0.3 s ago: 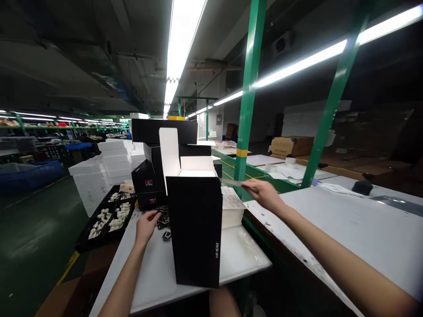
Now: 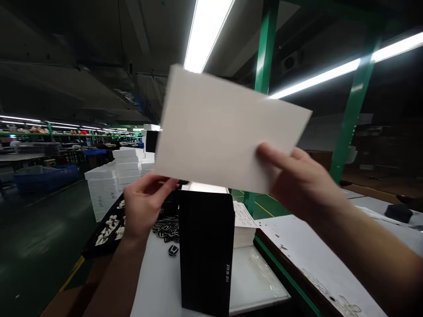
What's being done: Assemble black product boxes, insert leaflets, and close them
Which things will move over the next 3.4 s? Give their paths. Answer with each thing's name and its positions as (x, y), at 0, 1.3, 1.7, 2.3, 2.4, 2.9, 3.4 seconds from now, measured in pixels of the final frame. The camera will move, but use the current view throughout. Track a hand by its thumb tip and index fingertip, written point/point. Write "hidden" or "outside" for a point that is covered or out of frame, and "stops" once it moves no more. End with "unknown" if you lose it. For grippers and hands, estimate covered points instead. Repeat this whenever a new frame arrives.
black product box with car drawing: (206, 251) (213, 251) (208, 255) (208, 250) (207, 252) (217, 245) (216, 253)
left hand: (176, 178)/(171, 175) (183, 255)/(188, 205) (178, 246)/(183, 207) (183, 218)/(183, 212) (191, 235)/(177, 222) (191, 189)/(196, 200) (197, 189)/(199, 180)
right hand: (259, 143)/(246, 140) (179, 183)/(188, 181) (183, 189)/(186, 202) (197, 244)/(220, 201) (218, 221)/(232, 187) (238, 198)/(229, 193) (230, 192)/(222, 186)

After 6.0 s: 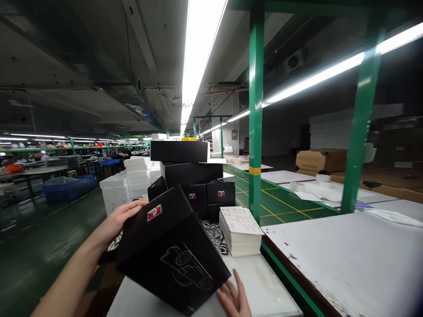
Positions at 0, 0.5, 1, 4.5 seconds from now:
black product box with car drawing: (173, 253) (196, 283) outside hidden
right hand: (228, 284)/(232, 263) (225, 270)/(245, 236) (382, 230)/(385, 214) (210, 230)/(202, 200)

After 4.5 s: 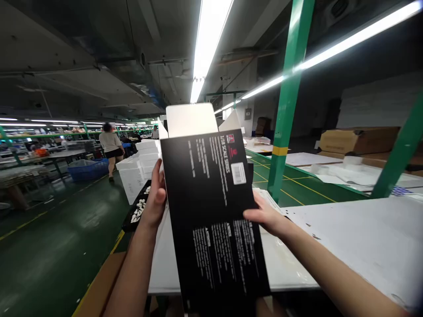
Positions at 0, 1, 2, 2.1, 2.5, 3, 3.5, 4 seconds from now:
black product box with printed text and barcode: (213, 216) (213, 216) (210, 226) (210, 228) (212, 222) stops
left hand: (159, 185)/(163, 159) (173, 174)/(175, 144) (176, 166)/(182, 165) (180, 168)/(177, 155) (168, 169)/(184, 172) (188, 179)/(185, 169) (186, 166)/(185, 162) (191, 159)/(183, 145)
right hand: (241, 211)/(226, 180) (235, 169)/(229, 137) (234, 184)/(223, 170) (232, 182)/(225, 171) (235, 175)/(228, 163) (233, 175)/(224, 163) (233, 169)/(226, 161) (238, 168)/(229, 160)

